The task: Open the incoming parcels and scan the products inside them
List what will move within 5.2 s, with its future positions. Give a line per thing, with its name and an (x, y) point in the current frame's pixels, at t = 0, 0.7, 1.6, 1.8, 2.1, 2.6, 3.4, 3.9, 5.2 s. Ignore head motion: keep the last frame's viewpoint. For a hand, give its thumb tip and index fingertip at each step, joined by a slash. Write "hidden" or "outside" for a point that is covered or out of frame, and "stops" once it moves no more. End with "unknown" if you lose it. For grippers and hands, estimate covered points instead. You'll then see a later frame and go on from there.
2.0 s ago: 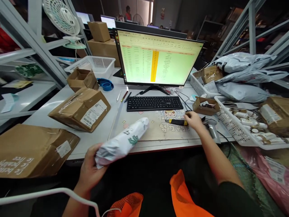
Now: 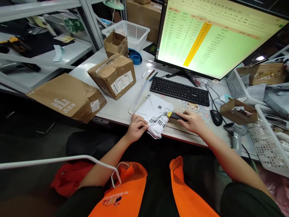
white plastic mailer bag: (154, 115) (157, 115) (155, 145) (155, 142) (112, 106) (149, 127) (146, 130) (153, 129) (159, 126)
black and yellow utility knife: (174, 116) (199, 121) stops
pale blue product box: hidden hidden (166, 133) (162, 134) (107, 91) (153, 119) (152, 122) hidden (165, 123)
taped cardboard box with shipping label: (113, 76) (113, 76) (113, 76) (113, 76) (113, 71) (106, 68) stops
left hand: (149, 125)/(146, 128) (159, 127)/(155, 127) (163, 144)/(153, 141) (150, 137)/(138, 134) (120, 109)/(108, 116) (151, 124)/(141, 127) (139, 107)/(141, 108) (142, 119)/(142, 114) (153, 108)/(146, 109)
right hand: (178, 120)/(175, 113) (168, 126)/(167, 120) (165, 145)/(173, 146) (175, 147)/(183, 151) (201, 136)/(208, 146) (155, 110)/(159, 113) (155, 108)/(158, 112) (172, 118)/(166, 118) (161, 135)/(166, 116)

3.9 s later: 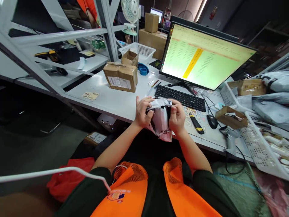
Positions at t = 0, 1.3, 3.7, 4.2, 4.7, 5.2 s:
grey barcode scanner: (231, 139) (231, 139) (231, 139) (231, 139) (235, 139) (201, 131)
pale blue product box: hidden (169, 117) (130, 116) (152, 106) (149, 107) (165, 106)
left hand: (152, 110)/(151, 108) (160, 105)/(153, 107) (125, 122)/(129, 117) (147, 110)/(143, 108) (145, 112)/(138, 109) (165, 115)/(153, 109)
right hand: (175, 108)/(170, 111) (165, 125)/(169, 111) unknown

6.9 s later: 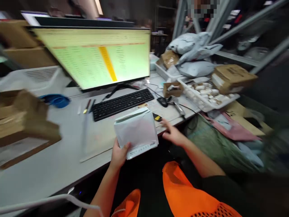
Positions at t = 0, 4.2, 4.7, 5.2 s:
cardboard box with white print: hidden hidden (79, 149) (88, 154)
right hand: (161, 134)/(160, 121) (180, 112)/(184, 107) (151, 107)/(151, 105) (144, 103)/(146, 98)

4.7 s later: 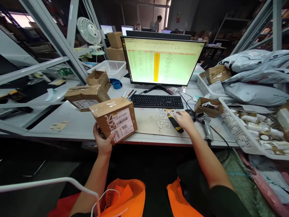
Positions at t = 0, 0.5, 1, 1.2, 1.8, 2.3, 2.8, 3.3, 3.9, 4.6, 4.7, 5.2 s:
black and yellow utility knife: (175, 124) (175, 124) (175, 124) (175, 124) (175, 124) (175, 124) (175, 124) (175, 124) (172, 121) (123, 133) (135, 126) (172, 128)
grey barcode scanner: (206, 125) (206, 125) (209, 129) (198, 136) (198, 137) (177, 140) (211, 129) stops
cardboard box with white print: (115, 120) (115, 126) (129, 112) (131, 112) (122, 117) (133, 112) (114, 120) (107, 118) (109, 116) (107, 118) (106, 119) (98, 123)
left hand: (116, 131)/(97, 122) (110, 140)/(94, 127) (126, 111)/(111, 97) (129, 111)/(115, 97) (124, 114)/(113, 97) (135, 112)/(123, 95) (118, 128)/(125, 112) (114, 127)/(119, 119) (110, 131)/(109, 123) (109, 132)/(111, 122) (108, 131)/(110, 122) (84, 132)/(81, 123)
right hand: (177, 115)/(178, 113) (173, 108)/(176, 104) (202, 132)/(208, 129) (191, 138)/(194, 136) (191, 138)/(194, 142) (172, 144)/(173, 144) (213, 125)/(215, 128) (167, 107)/(170, 104) (171, 125)/(175, 121) (129, 137)/(127, 130) (139, 128)/(137, 122) (171, 132)/(173, 126)

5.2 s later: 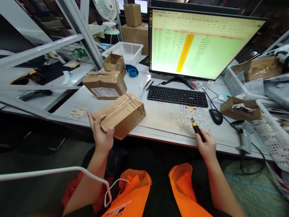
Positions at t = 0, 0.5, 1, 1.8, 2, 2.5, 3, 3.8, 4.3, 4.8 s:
black and yellow utility knife: (198, 130) (157, 141) (160, 136) (197, 123) (179, 126) (176, 118) (205, 132) (201, 130) stops
cardboard box with white print: (121, 115) (140, 117) (141, 116) (142, 118) (157, 120) (160, 121) (161, 120) (162, 119) (164, 121) (161, 120)
left hand: (108, 124)/(104, 114) (128, 123)/(130, 109) (144, 132)/(141, 121) (133, 120)/(129, 106) (146, 126)/(141, 115) (152, 129)/(149, 119) (158, 113)/(164, 99) (154, 106)/(158, 103) (143, 128)/(135, 128) (151, 121)/(167, 110)
right hand: (197, 135)/(199, 128) (163, 146)/(159, 137) (166, 142)/(161, 133) (198, 129)/(195, 120) (186, 136)/(180, 124) (181, 124)/(180, 117) (189, 119)/(188, 113) (180, 135)/(178, 131) (182, 109)/(181, 109) (174, 131)/(178, 121)

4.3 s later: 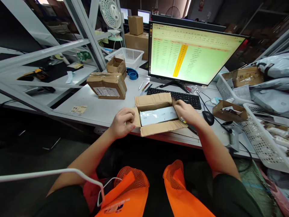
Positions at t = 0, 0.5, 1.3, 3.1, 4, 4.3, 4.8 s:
grey barcode scanner: (233, 135) (233, 135) (233, 135) (233, 135) (233, 135) (233, 135) (240, 133)
cardboard box with white print: (158, 117) (157, 118) (162, 124) (152, 139) hidden hidden hidden
pale blue product box: (158, 115) (158, 115) hidden hidden hidden (157, 135) (169, 111)
left hand: (139, 122)/(132, 122) (147, 117)/(162, 109) (153, 131)/(161, 119) (134, 174)/(137, 132) outside (149, 149)/(149, 132) (165, 128)/(157, 114)
right hand: (175, 107)/(174, 107) (168, 128)/(172, 120) (170, 146)/(182, 127) unknown

